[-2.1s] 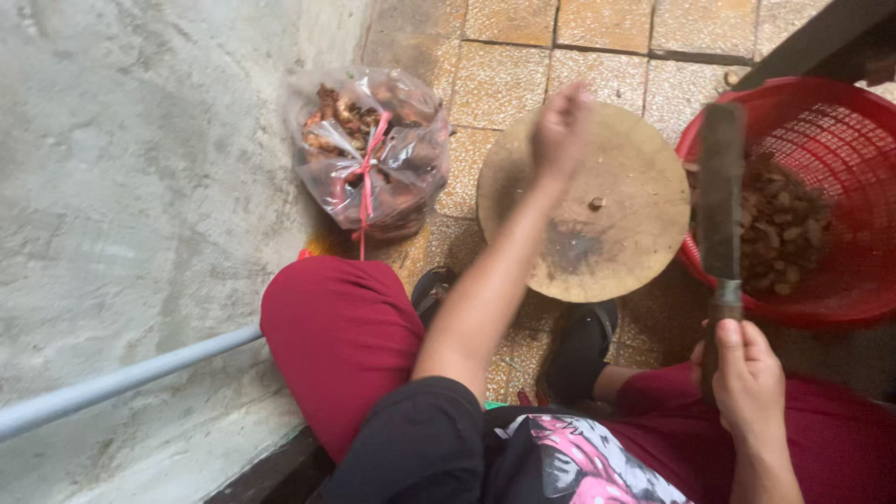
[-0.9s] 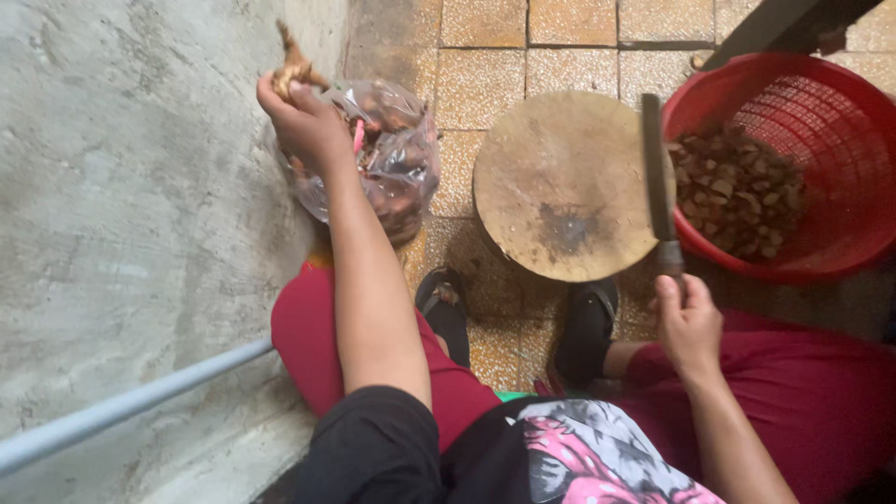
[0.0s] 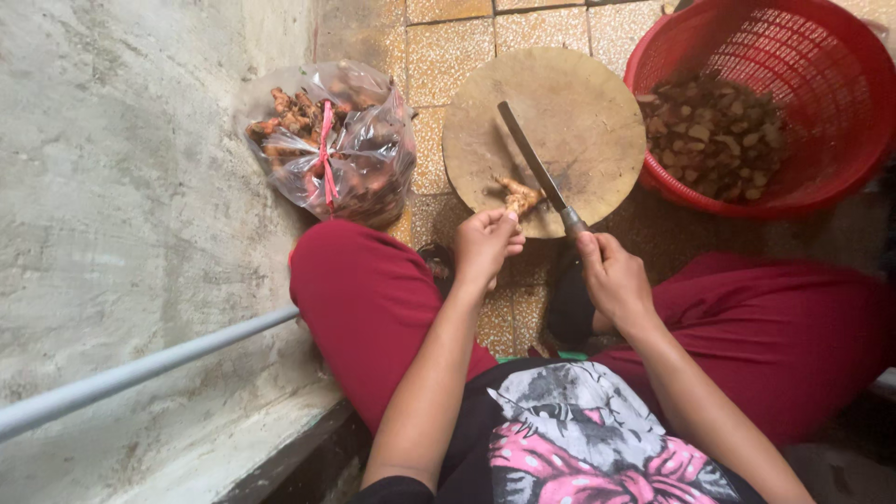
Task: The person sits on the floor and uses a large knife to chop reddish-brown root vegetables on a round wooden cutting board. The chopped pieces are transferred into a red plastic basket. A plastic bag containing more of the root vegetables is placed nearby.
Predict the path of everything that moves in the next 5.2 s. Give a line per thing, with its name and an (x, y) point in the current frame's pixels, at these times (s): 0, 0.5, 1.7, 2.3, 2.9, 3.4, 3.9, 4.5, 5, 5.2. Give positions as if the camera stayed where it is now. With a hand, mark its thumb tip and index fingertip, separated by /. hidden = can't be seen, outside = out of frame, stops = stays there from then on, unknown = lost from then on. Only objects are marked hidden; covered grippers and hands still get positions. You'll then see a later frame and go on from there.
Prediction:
large knife with wooden handle: (542, 174) (535, 165) (536, 170) (538, 181) (557, 153) (547, 173) (537, 182) (538, 180) (543, 158) (546, 172)
left hand: (514, 210)/(515, 211) (521, 219)/(517, 221) (523, 249)/(519, 248) (512, 226)/(525, 229) (505, 191)/(503, 181) (505, 190)/(499, 182) (515, 195)/(511, 189) (517, 203)/(510, 192) (509, 212)/(516, 202) (506, 210)/(513, 201)
right hand: (581, 234)/(588, 237) (579, 234)/(587, 245) (589, 230)/(585, 242) (585, 234)/(582, 253) (599, 221)/(595, 230) (589, 230)/(587, 247) (583, 240)/(589, 248) (575, 237)/(593, 238) (591, 233)/(601, 227) (596, 228)/(594, 250)

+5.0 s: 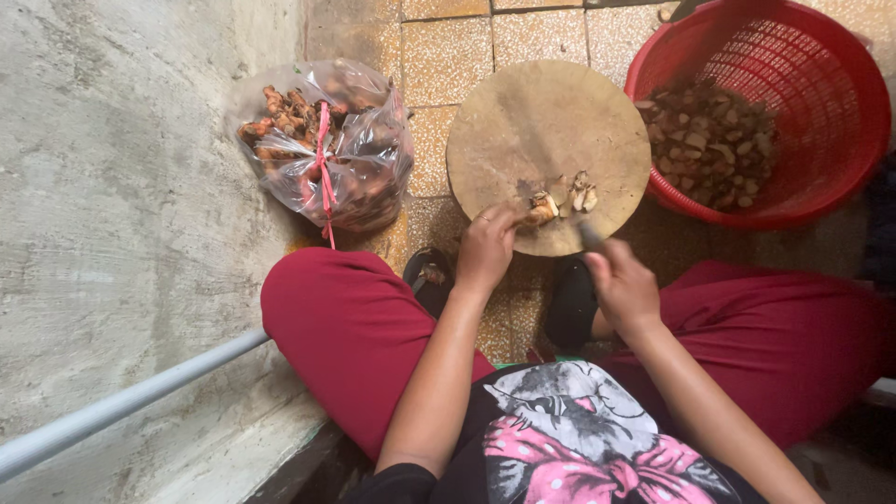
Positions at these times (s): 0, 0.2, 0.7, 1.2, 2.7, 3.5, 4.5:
large knife with wooden handle: (550, 175) (550, 188) (545, 199) (541, 186) (537, 198) (541, 195) (544, 185)
left hand: (512, 228)/(520, 217) (509, 225)/(517, 216) (510, 228)/(523, 214) (511, 223)/(521, 211) (526, 230)/(527, 215) (521, 233)/(526, 226) (532, 232)/(524, 221)
right hand: (597, 254)/(605, 247) (599, 247)/(596, 268) (591, 257)/(602, 255) (585, 248)/(597, 252) (587, 259)/(592, 277) stops

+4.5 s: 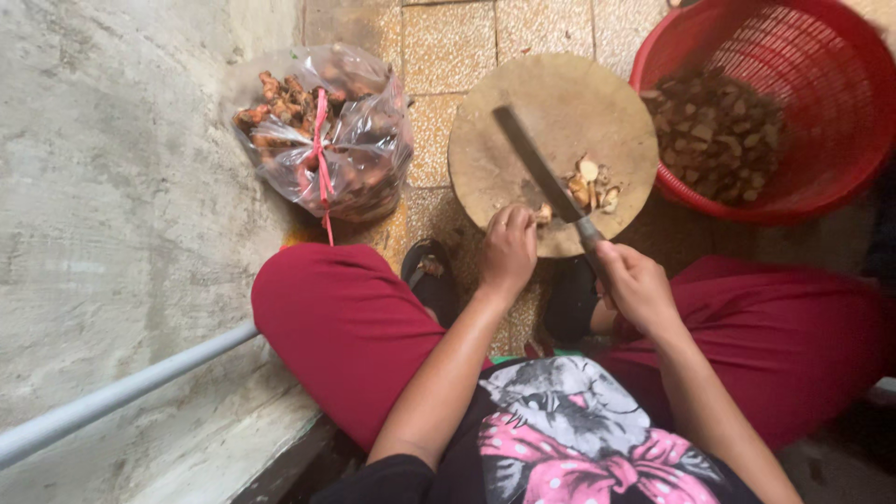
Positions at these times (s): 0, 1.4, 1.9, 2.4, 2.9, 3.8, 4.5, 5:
large knife with wooden handle: (550, 182) (575, 177) (577, 164) (569, 166) (576, 165) (574, 166) (577, 157) (553, 190)
long knobby reddish-brown root: hidden hidden hidden hidden (436, 88) (519, 214) (543, 230) (526, 224)
left hand: (536, 229)/(529, 218) (486, 208)/(488, 204) (284, 76)/(284, 81) (281, 124)/(283, 125) (384, 117)/(383, 95) (483, 199)/(494, 213) (514, 226)/(516, 244) (483, 223)/(503, 244)
right hand: (606, 249)/(599, 271) (601, 239)/(588, 262) (605, 229)/(589, 254) (599, 229)/(586, 256) (600, 232)/(586, 253) (602, 261)/(599, 263) (620, 251)/(618, 250) (593, 251)/(593, 271)

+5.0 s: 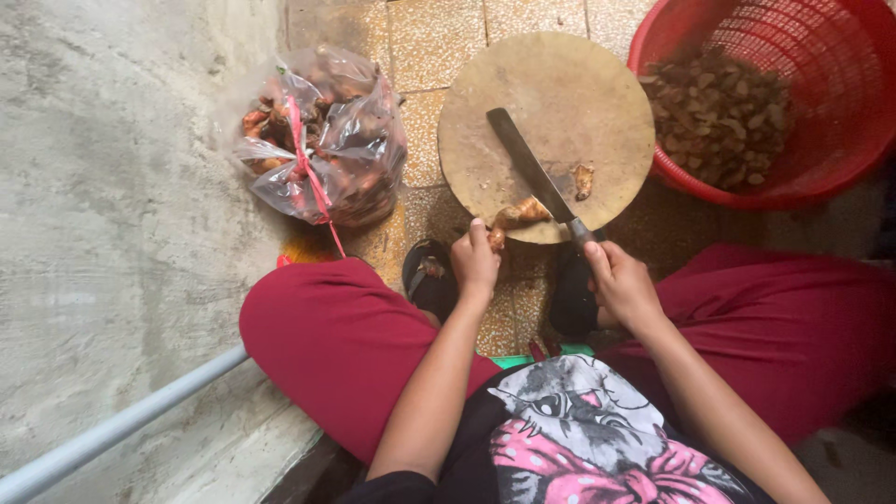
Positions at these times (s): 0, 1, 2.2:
large knife with wooden handle: (542, 182) (528, 189) (526, 191)
right hand: (587, 243)/(588, 263) (578, 256)/(589, 245) (582, 243)/(582, 255)

